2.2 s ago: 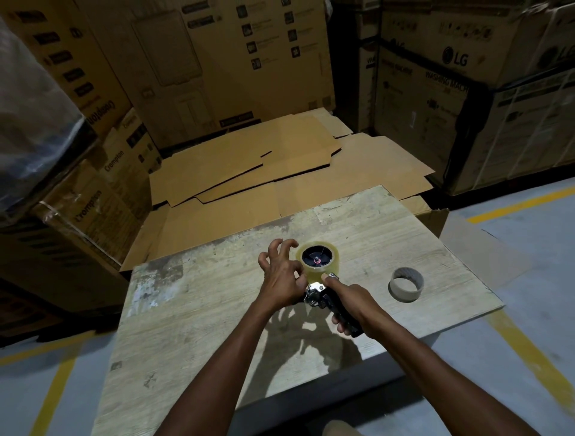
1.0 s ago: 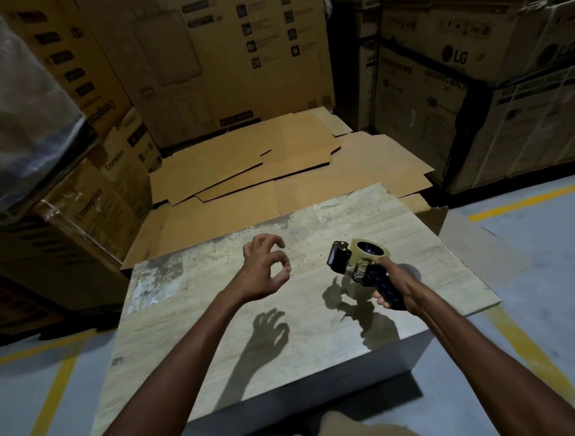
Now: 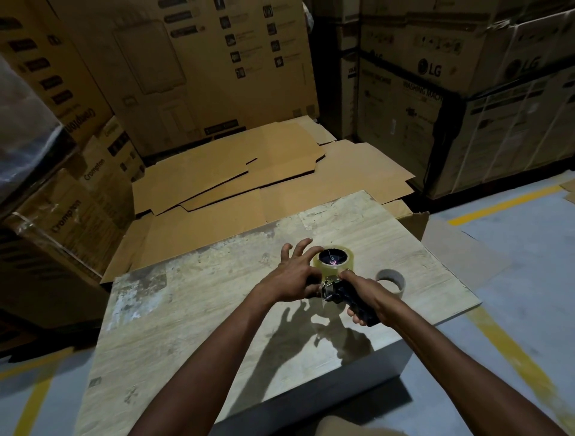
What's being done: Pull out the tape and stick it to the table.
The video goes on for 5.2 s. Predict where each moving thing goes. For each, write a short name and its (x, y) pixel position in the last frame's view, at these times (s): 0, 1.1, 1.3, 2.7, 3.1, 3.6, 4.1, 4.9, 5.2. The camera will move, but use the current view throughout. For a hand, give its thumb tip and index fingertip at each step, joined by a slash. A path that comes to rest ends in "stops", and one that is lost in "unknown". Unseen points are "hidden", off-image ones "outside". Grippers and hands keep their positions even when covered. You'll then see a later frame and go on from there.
black tape dispenser with clear tape roll: (337, 281) (334, 283) (331, 284) (330, 318) (333, 319) (329, 319) (326, 318) (324, 318) (321, 320)
left hand: (320, 286)/(315, 285) (302, 284)/(294, 286) (298, 283)/(289, 286) (287, 294)/(283, 299) (294, 295)/(286, 298) (273, 279)/(277, 276) (320, 322)/(299, 295) (303, 315)/(280, 288) (297, 310)/(283, 285)
right hand: (342, 272)/(342, 305) (344, 272)/(343, 304) (342, 271)/(342, 304) (333, 313)/(349, 336) (336, 318)/(351, 339) (330, 318)/(346, 340) (322, 314)/(336, 335) (334, 293)/(338, 337) (333, 295)/(338, 336)

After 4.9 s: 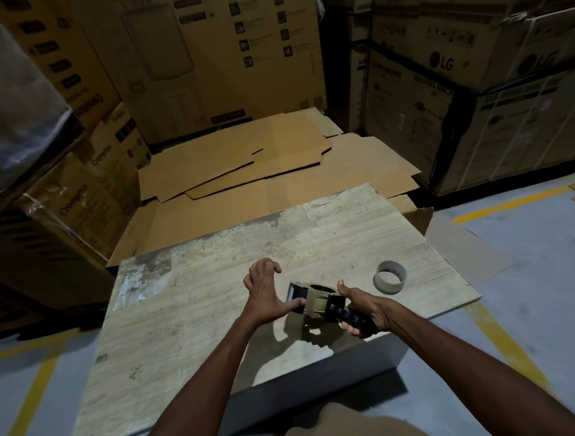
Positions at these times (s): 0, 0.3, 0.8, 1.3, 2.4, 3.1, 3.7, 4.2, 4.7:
black tape dispenser with clear tape roll: (325, 305) (322, 306) (320, 325) (321, 339) (297, 298) (310, 286) (320, 285) (349, 324) (364, 388)
left hand: (305, 301)/(283, 273) (299, 296)/(286, 271) (254, 295)/(248, 291) (258, 351)/(252, 347) (259, 328)/(268, 316) (264, 311)/(265, 326) (300, 309)/(302, 321) (298, 304)/(292, 316) (313, 339)/(314, 348)
right hand: (336, 281)/(338, 323) (335, 283)/(338, 322) (322, 313)/(327, 340) (329, 335)/(323, 366) (314, 294)/(326, 332) (330, 284)/(342, 321) (342, 281)/(350, 318) (362, 329)/(362, 369) (373, 410)/(365, 430)

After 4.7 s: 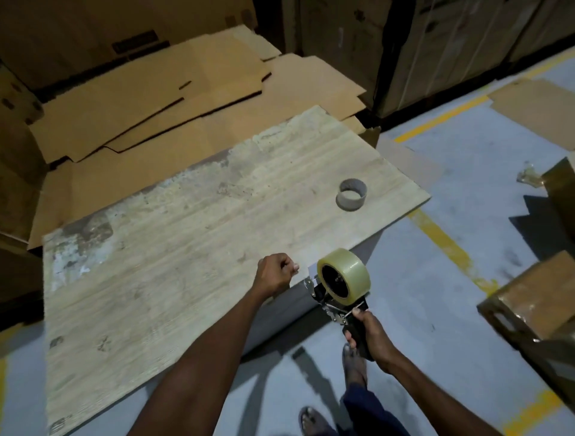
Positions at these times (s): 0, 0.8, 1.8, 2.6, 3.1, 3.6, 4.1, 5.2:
black tape dispenser with clear tape roll: (341, 296) (330, 311) (322, 302) (374, 306) (369, 263) (321, 219) (272, 204) (257, 202)
left hand: (288, 266)/(290, 274) (303, 264)/(282, 269) (300, 261)/(281, 267) (294, 264)/(280, 269) (261, 261)/(258, 260) (245, 256)/(220, 232) (222, 254)/(199, 234) (217, 256)/(197, 226)
right hand: (352, 310)/(347, 328) (341, 324)/(340, 350) (331, 314)/(339, 343) (382, 316)/(374, 347) (382, 266)/(362, 301) (330, 219)/(316, 254) (278, 201)/(262, 226) (271, 202)/(271, 226)

